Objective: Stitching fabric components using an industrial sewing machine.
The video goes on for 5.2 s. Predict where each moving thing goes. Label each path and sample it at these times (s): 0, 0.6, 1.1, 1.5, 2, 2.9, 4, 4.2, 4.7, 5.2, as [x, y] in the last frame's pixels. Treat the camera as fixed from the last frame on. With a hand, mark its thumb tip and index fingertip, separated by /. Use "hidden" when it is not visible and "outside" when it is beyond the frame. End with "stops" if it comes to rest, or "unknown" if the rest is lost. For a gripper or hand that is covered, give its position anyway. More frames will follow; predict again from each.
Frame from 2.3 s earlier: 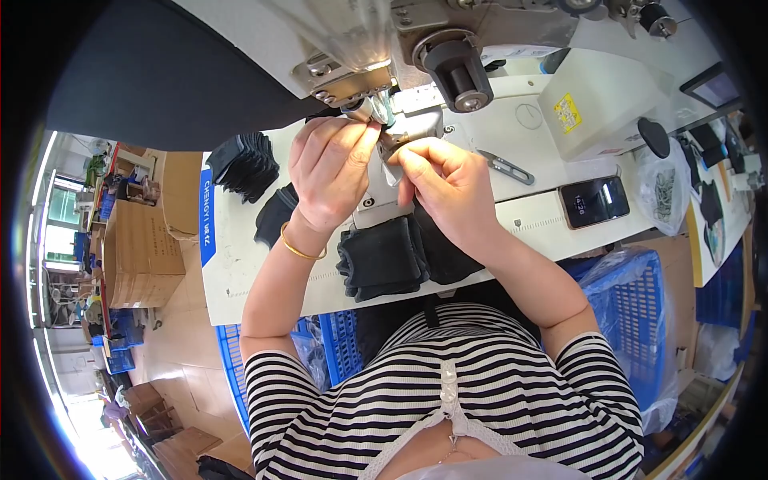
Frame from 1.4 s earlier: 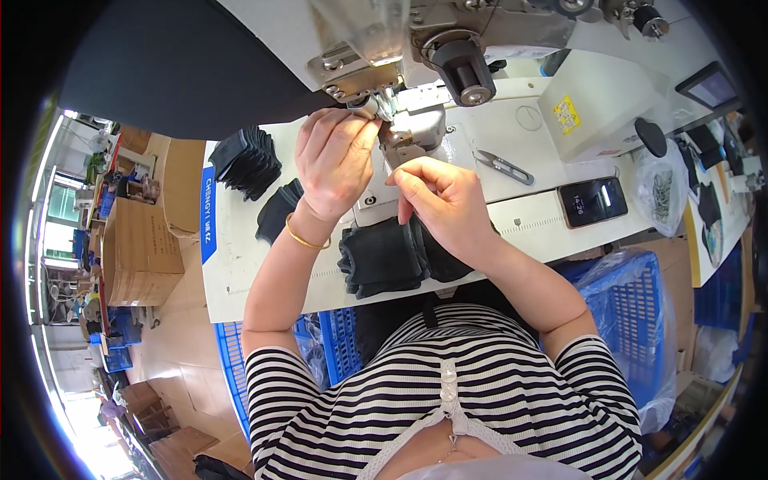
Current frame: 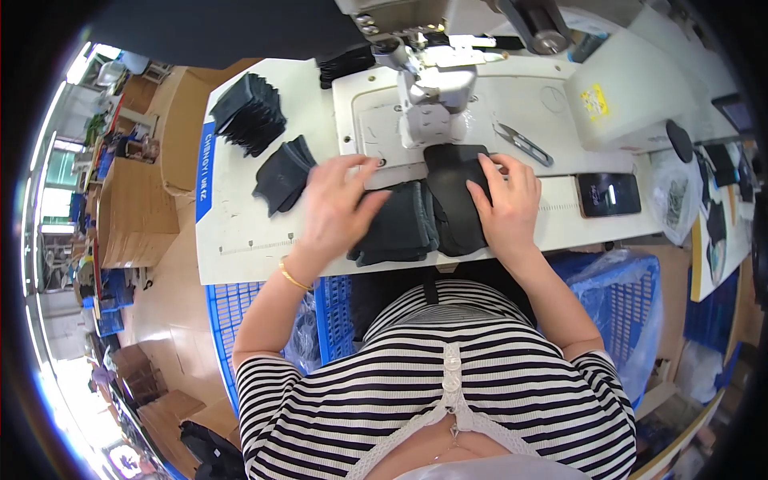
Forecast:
dark gray fabric piece: [394, 223] [402, 223] [439, 216] [447, 211] [448, 208] [409, 140] [408, 119] [405, 124] [396, 116] [392, 103]
black leather-like panel: [457, 196] [470, 201] [457, 213] [457, 219] [454, 218] [409, 201] [399, 179] [398, 185] [385, 172] [379, 154]
left hand: [379, 197]/[377, 160] [396, 190]/[398, 182] [432, 186]/[424, 173] [434, 180]/[426, 171] [435, 174]/[438, 160] [401, 95]/[401, 84] [402, 70]/[396, 53] [398, 79]/[390, 62] [384, 69]/[390, 49] [370, 54]/[371, 36]
right hand: [474, 186]/[488, 158] [503, 171]/[506, 164] [462, 184]/[458, 173] [461, 187]/[458, 175] [458, 183]/[455, 170] [455, 155]/[442, 156] [449, 133]/[436, 135] [451, 145]/[438, 148] [445, 131]/[431, 132] [434, 115]/[421, 117]

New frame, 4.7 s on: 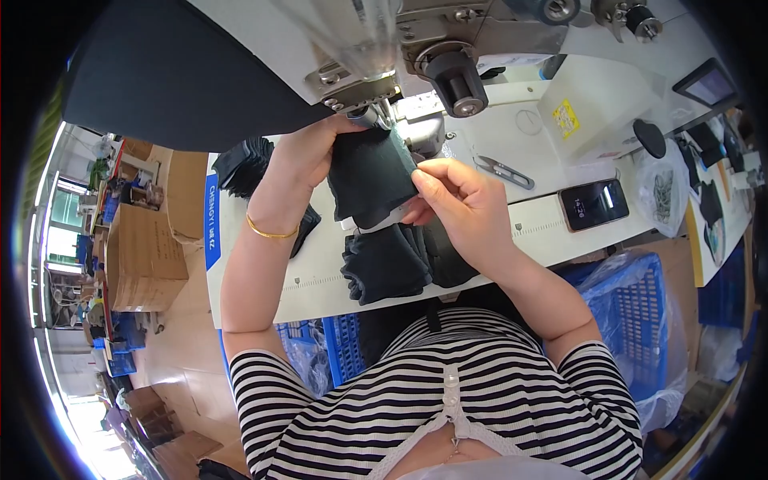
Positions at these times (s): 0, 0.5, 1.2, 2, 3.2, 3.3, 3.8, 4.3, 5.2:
dark gray fabric piece: [371, 175] [366, 163] [384, 160] [374, 151] [377, 129] [377, 129] [371, 129] [369, 141] [288, 224]
black leather-like panel: [373, 220] [366, 203] hidden hidden hidden hidden hidden hidden hidden
left hand: [362, 123]/[366, 103] [348, 110]/[348, 92] [399, 178]/[388, 153] [397, 196]/[408, 176] [370, 160]/[380, 135] [371, 155]/[380, 133] [370, 142]/[376, 126] [372, 144]/[371, 128] [379, 238]/[367, 215]
right hand: [419, 177]/[408, 179] [408, 164]/[398, 166] [426, 171]/[411, 166] [419, 174]/[417, 181] [406, 167]/[397, 177] [407, 169]/[397, 179] [401, 177]/[395, 187] [414, 184]/[406, 187] [461, 216]/[474, 188]

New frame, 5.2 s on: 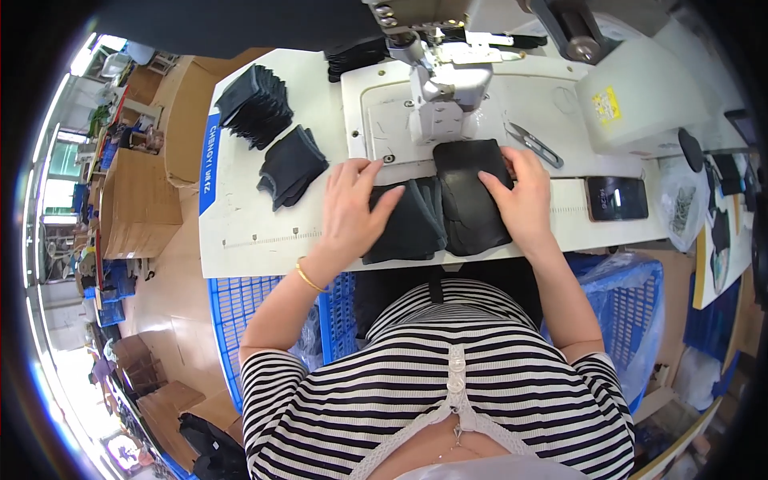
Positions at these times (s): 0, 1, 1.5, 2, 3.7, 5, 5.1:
dark gray fabric piece: [403, 222] [436, 217] [437, 214] [441, 212] [411, 129] stops
black leather-like panel: [470, 196] [465, 214] [462, 223] [465, 222] [410, 190] [400, 188] [400, 185]
left hand: [391, 192]/[382, 166] [435, 179]/[428, 171] [443, 176]/[436, 163] [445, 176]/[444, 165] [411, 75]/[407, 67] [406, 74]/[406, 61] [402, 72]/[401, 58]
right hand: [483, 182]/[500, 154] [469, 188]/[460, 171] [465, 186]/[465, 175] [467, 184]/[468, 175] [466, 135]/[451, 143] [464, 144]/[446, 146] [465, 144]/[446, 144]

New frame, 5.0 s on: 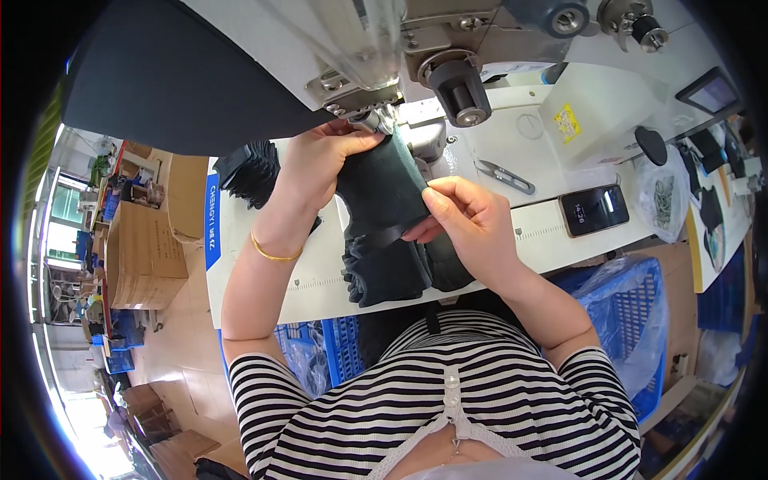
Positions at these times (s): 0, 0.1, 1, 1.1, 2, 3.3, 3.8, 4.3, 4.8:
dark gray fabric piece: [382, 187] [381, 186] [374, 165] [377, 159] [371, 151] [381, 138] [371, 136] stops
black leather-like panel: [380, 239] [380, 236] [370, 203] hidden hidden hidden hidden hidden hidden
left hand: [373, 136]/[372, 123] [370, 134]/[369, 121] [356, 121]/[344, 100] [381, 166]/[363, 140] [393, 203]/[404, 174] [373, 159]/[386, 148] [372, 146]/[379, 130] [374, 145]/[379, 130] [368, 140]/[376, 129]
right hand: [427, 194]/[415, 197] [428, 194]/[414, 196] [409, 168]/[395, 175] [409, 168]/[396, 172] [419, 179]/[410, 188] [406, 159]/[395, 171] [402, 177]/[393, 188] [394, 191]/[389, 205] [397, 205]/[390, 212]

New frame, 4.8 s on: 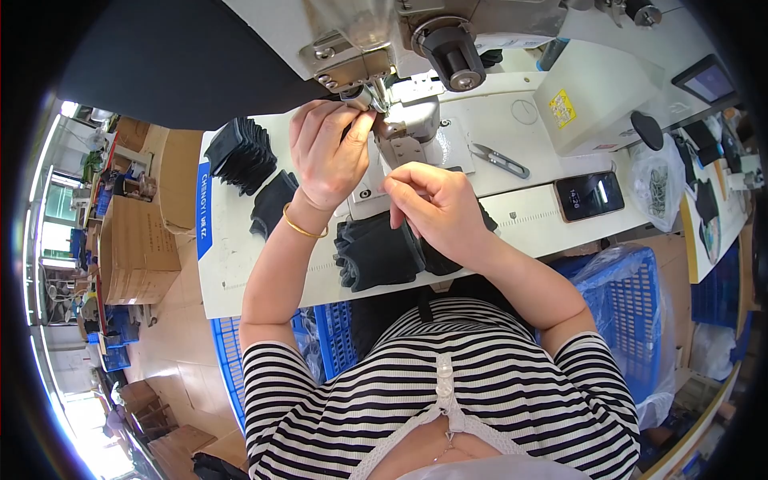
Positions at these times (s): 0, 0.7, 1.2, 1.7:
dark gray fabric piece: [362, 115] [312, 131] [279, 211] [279, 211]
black leather-like panel: [444, 256] [444, 256] [436, 219] [444, 213]
left hand: [361, 121]/[370, 110] [300, 156]/[304, 131] [395, 224]/[385, 202] [389, 227]/[383, 217]
right hand: [390, 186]/[383, 194] [447, 209]/[466, 175] [464, 184]/[471, 179] [475, 182]/[478, 174]

